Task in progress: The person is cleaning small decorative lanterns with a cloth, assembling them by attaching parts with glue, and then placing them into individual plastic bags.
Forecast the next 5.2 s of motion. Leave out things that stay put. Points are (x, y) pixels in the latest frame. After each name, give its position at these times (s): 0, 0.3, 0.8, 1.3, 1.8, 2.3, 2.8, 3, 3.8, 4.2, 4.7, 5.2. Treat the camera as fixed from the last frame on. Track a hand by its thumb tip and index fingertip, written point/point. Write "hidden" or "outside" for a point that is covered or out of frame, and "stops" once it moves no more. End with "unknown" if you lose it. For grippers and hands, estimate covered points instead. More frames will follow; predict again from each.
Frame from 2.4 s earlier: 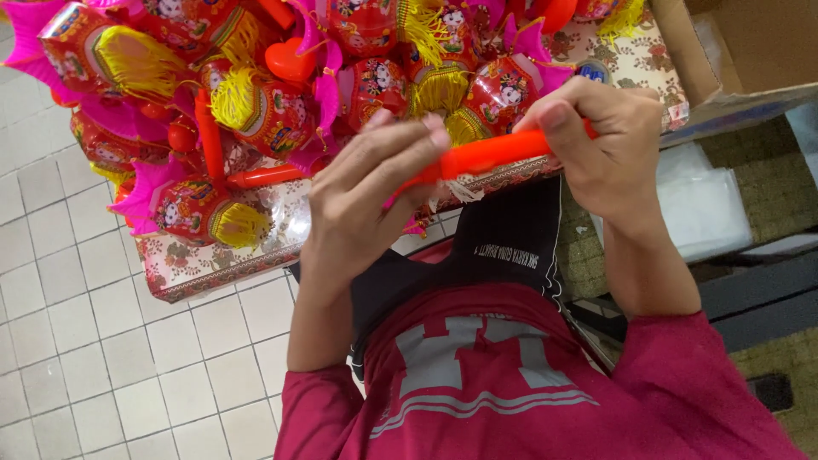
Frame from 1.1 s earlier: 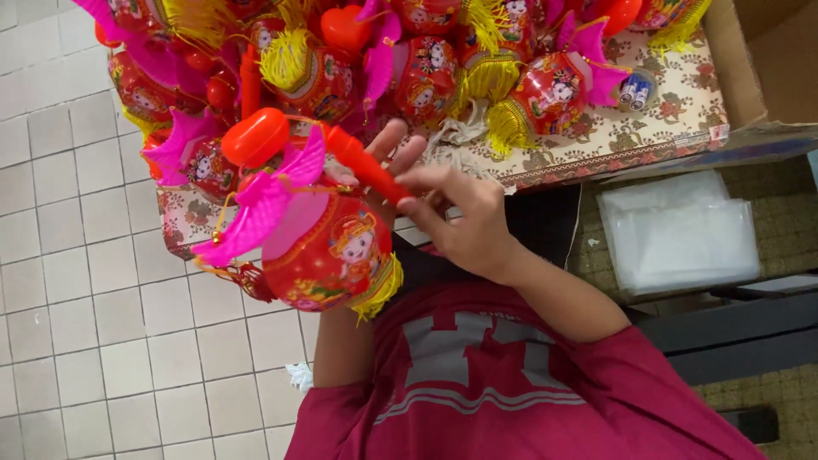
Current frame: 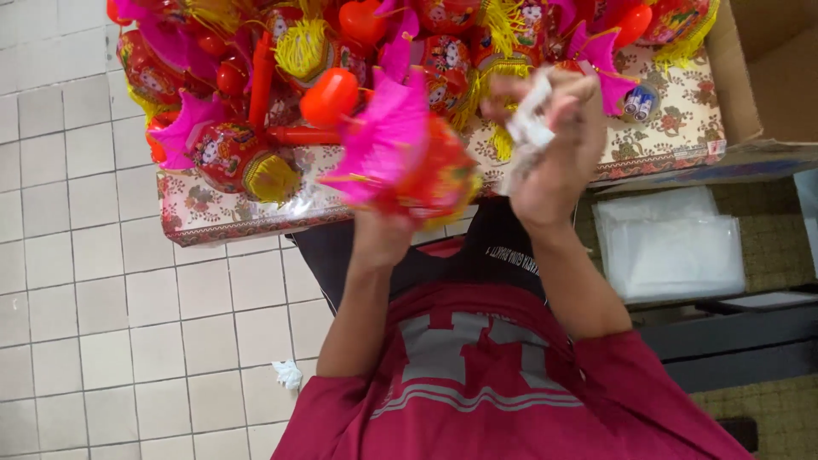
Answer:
red lantern with pink roof and heart ornament: (409, 166) (409, 140) (415, 141) (443, 137) (417, 150) (404, 163) (400, 150) (391, 152) (397, 157) (420, 191) (417, 155) (434, 137)
white cloth: (530, 125) (458, 142) (457, 166) (499, 164) (469, 148) (451, 162) (416, 185) (428, 194) (425, 196) (480, 139) (463, 148) (471, 143)
left hand: (410, 221)/(399, 155) (440, 197)/(422, 146) (431, 199)/(415, 148) (410, 182)/(423, 164) (431, 196)/(396, 167) (401, 209)/(396, 150) (396, 189)/(407, 149) (402, 191)/(408, 148) (428, 196)/(411, 146) (446, 209)/(419, 155) (441, 201)/(386, 143) (438, 167)/(408, 139)
right hand: (568, 106)/(542, 113) (450, 199)/(466, 107) (451, 215)/(468, 130) (495, 199)/(505, 104) (485, 192)/(466, 147) (475, 192)/(457, 135) (430, 212)/(423, 165) (426, 229)/(432, 157) (448, 261)/(431, 162) (466, 138)/(448, 102) (456, 209)/(456, 113) (470, 178)/(450, 172)

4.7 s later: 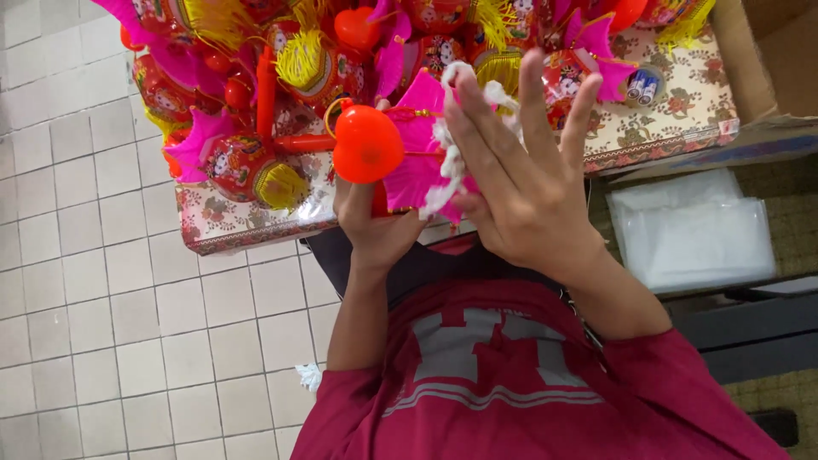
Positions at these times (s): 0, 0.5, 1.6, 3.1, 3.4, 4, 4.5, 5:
red lantern with pink roof and heart ornament: (415, 153) (432, 134) (323, 129) (731, 233) (705, 227) (701, 220) (778, 219) outside
white cloth: (454, 143) (462, 138) (418, 140) (481, 152) stops
clear plastic bag: (697, 243) (697, 243) (697, 243) (697, 243) (703, 254) (705, 242) outside (729, 264)
left hand: (441, 198)/(384, 144) (438, 164)/(406, 138) (317, 184)/(260, 127) (734, 245)/(735, 206) (715, 241)/(708, 200) (698, 232)/(709, 191) (761, 233)/(785, 178) (765, 134)/(807, 63)
right hand: (452, 204)/(448, 109) (466, 173)/(445, 168) (444, 141)/(443, 135) (668, 252)/(668, 252) (654, 254)/(654, 262) (745, 276)/(744, 263) outside (792, 287)/(808, 241)

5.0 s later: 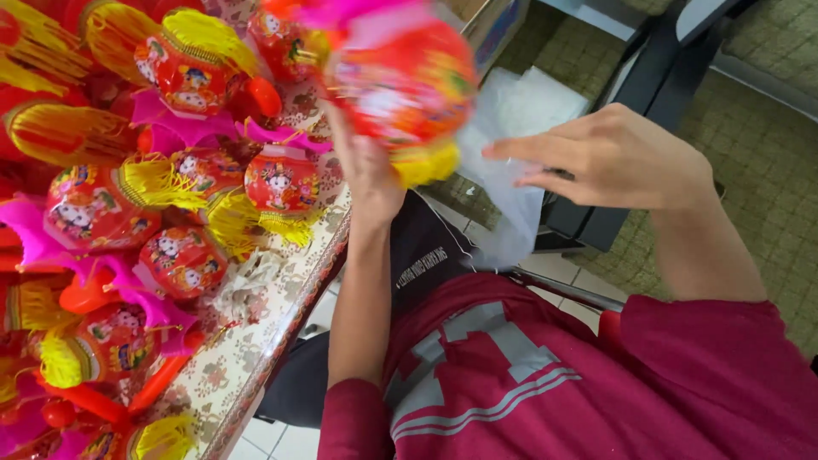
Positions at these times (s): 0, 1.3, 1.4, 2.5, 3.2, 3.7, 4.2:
red lantern with pink roof and heart ornament: (399, 79) (458, 219) (468, 218) (499, 268) (653, 209) (720, 213) (495, 182)
clear plastic bag: (501, 179) (506, 209) (475, 257) (491, 180) (531, 187) (541, 139) (455, 112)
left hand: (370, 137)/(350, 67) (404, 268)/(369, 180) (427, 284)/(388, 191) (469, 296)/(463, 222) (494, 250)/(451, 142) (480, 217)/(407, 158) (395, 156)/(390, 151)
right hand: (523, 181)/(492, 150) (493, 206)/(566, 190) (496, 221)/(542, 193) (494, 130)/(489, 128) (538, 108)/(549, 114) (628, 56)/(622, 59) (607, 61)/(586, 21)

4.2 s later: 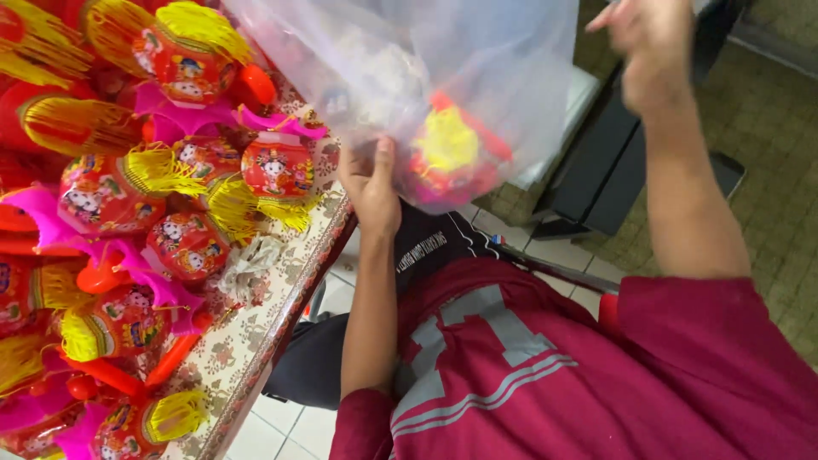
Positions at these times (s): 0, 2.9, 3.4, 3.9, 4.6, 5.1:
red lantern with pink roof and heart ornament: (450, 153) outside (419, 6) (434, 13) stops
clear plastic bag: (428, 89) outside (434, 13) outside stops
red hexagonal lantern with yellow fringe: (189, 57) (189, 57) (189, 57) (189, 57) (130, 65) (168, 56)
left hand: (388, 141)/(383, 137) outside (417, 42)/(387, 29) (467, 18)/outside outside (93, 198)/(30, 195)

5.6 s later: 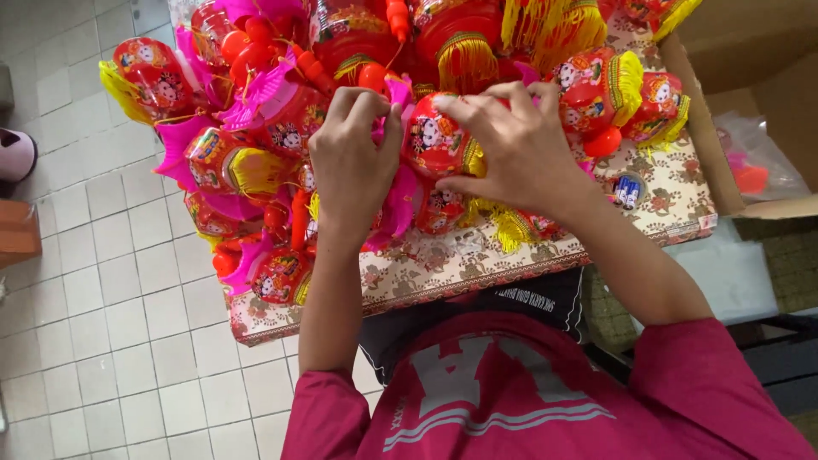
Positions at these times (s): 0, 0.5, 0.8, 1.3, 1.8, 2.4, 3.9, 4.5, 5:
red lantern with pink roof and heart ornament: (438, 134) (507, 78) (574, 73) (527, 192) (482, 259) (493, 246) stops
red plastic handle tube: hidden (348, 132) (387, 141) (301, 205) (386, 283) (393, 250) (429, 214) (425, 215) (443, 212)
left hand: (396, 106)/(387, 116) (322, 147)/(341, 81) (451, 147)/(374, 85) (308, 218)/(306, 186) (431, 301)/(395, 249) (417, 250)/(398, 228) (468, 210)/(440, 206) (436, 198)/(448, 188) (466, 240)/(443, 193)
right hand: (436, 194)/(442, 100) (502, 158)/(535, 19) (626, 187)/outside (538, 264)/(553, 148) (494, 283)/(466, 210) (545, 286)/(500, 191) (485, 228)/(484, 191) (487, 226)/(486, 196) (483, 214)/(480, 188)

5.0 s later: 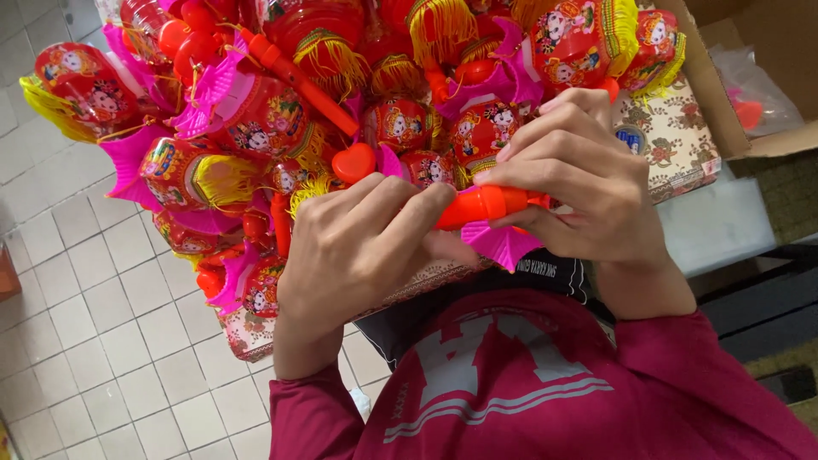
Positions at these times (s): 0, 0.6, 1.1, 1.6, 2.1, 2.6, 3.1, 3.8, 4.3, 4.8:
red lantern with pink roof and heart ornament: (506, 234) (500, 233) (496, 232) (497, 219) (498, 220) (501, 230) stops
red plastic handle tube: (445, 212) (438, 212) (439, 199) (409, 175) (407, 195) (435, 199) (544, 185) (563, 184) (560, 190) (563, 203)
blue and white AA battery: (618, 149) (618, 149) (618, 149) (618, 149) (618, 149) (618, 149) (618, 149) (645, 141) (618, 229) (579, 217)
blue and white AA battery: (629, 151) (629, 151) (629, 151) (629, 151) (629, 151) (629, 151) (629, 151) (645, 149) (614, 248) (615, 244)
left hand: (475, 240)/(442, 191) (485, 268)/(439, 187) (457, 229)/(437, 182) (429, 202)/(404, 159) (445, 225)/(411, 182) (464, 230)/(438, 179) (544, 180)/(566, 172) (576, 193)/(580, 167) (572, 208)/(585, 164) (569, 204)/(590, 176)
right hand: (490, 208)/(481, 178) (482, 208)/(472, 182) (465, 197)/(456, 181) (480, 175)/(481, 157) (458, 117)/(461, 71) (479, 132)/(480, 120) (614, 159)/(618, 135) (639, 139)/(648, 123) (638, 236)/(646, 231) (575, 227)/(594, 194)

